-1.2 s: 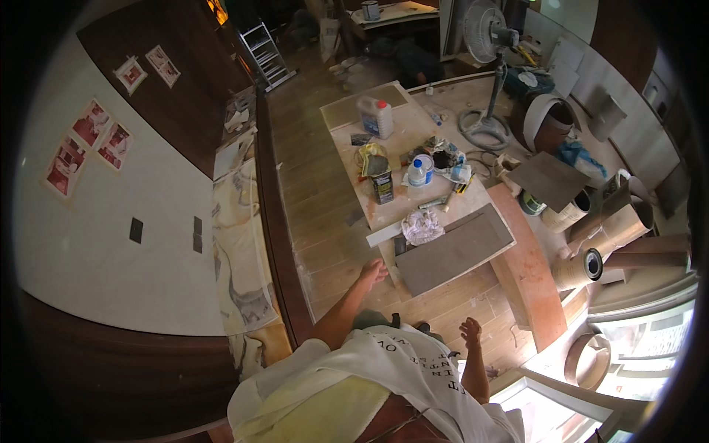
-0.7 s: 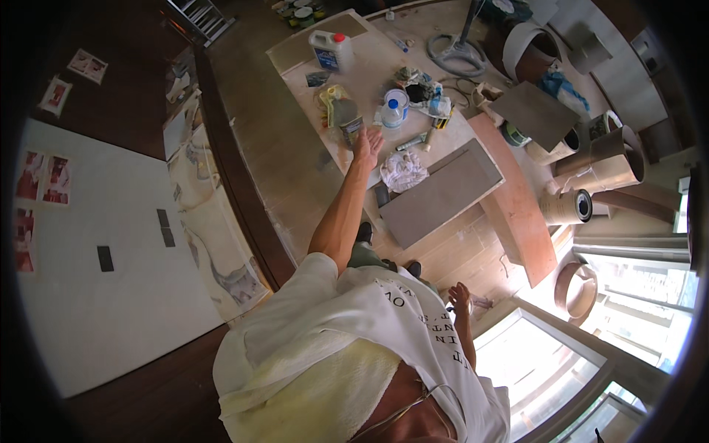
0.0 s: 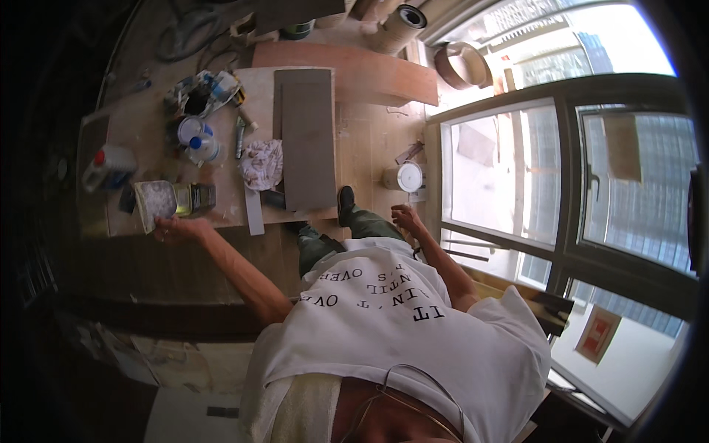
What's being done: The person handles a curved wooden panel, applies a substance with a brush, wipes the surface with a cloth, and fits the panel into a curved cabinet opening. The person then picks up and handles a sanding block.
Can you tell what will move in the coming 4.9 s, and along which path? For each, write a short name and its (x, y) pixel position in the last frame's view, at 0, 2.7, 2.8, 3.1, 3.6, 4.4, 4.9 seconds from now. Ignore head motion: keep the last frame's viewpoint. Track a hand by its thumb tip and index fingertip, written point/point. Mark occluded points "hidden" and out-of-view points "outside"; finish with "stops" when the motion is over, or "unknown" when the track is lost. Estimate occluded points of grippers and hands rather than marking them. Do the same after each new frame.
dark glue scraper with yellowish edge: (156, 203) (487, 57) (481, 49) (465, 31) (461, 23) (474, 19) (478, 21)
left hand: (159, 214)/(159, 216) (490, 60)/(482, 54) (485, 51)/(475, 45) (469, 34)/(459, 26) (465, 26)/(454, 17) (482, 22)/(478, 17) (486, 23)/(483, 17)
right hand: (392, 212)/(390, 209) (503, 55)/(494, 56) (499, 46)/(489, 47) (483, 27)/(473, 30) (481, 17)/(469, 18) (490, 15)/(484, 18) (494, 17)/(488, 17)

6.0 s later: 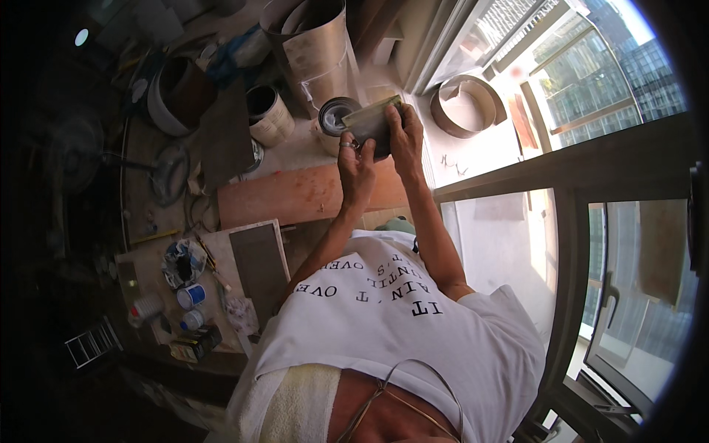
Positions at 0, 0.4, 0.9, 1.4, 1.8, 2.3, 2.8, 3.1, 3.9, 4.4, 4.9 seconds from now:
dark glue scraper with yellowish edge: (371, 126) (375, 125) (348, 119) (326, 151) (321, 174) (269, 297) (259, 406) (264, 415) (256, 408) (279, 327) (387, 200)
left hand: (375, 141)/(371, 131) (372, 139)/(366, 128) (345, 139)/(332, 133) (332, 168)/(324, 170) (330, 194)/(322, 198) (276, 302)/(270, 300) (271, 408)/(260, 404) (277, 415)/(268, 414) (265, 413)/(258, 406) (281, 326)/(278, 320) (385, 203)/(376, 205)
right hand: (388, 110)/(387, 111) (401, 100)/(393, 107) (376, 96)/(360, 98) (330, 121)/(329, 131) (319, 139)/(317, 155) (257, 268)/(255, 266) (235, 400)/(239, 395) (239, 411)/(244, 404) (232, 397)/(233, 390) (281, 308)/(280, 305) (416, 169)/(410, 170)

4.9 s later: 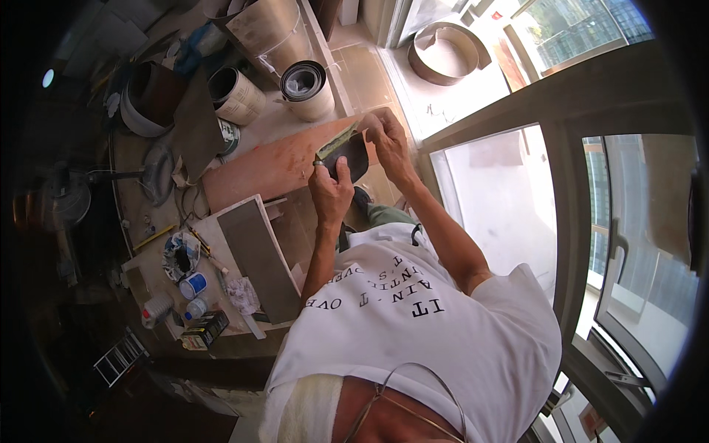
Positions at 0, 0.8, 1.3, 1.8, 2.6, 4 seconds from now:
dark glue scraper with yellowish edge: (345, 155) (368, 72) (374, 33) (416, 5) outside outside
left hand: (343, 159)/(336, 162) (364, 74)/(356, 70) (378, 30)/(366, 33) (414, 2)/(404, 4) outside outside
right hand: (369, 117)/(364, 120) (382, 61)/(384, 55) (385, 27)/(385, 31) outside/(424, 1) outside outside

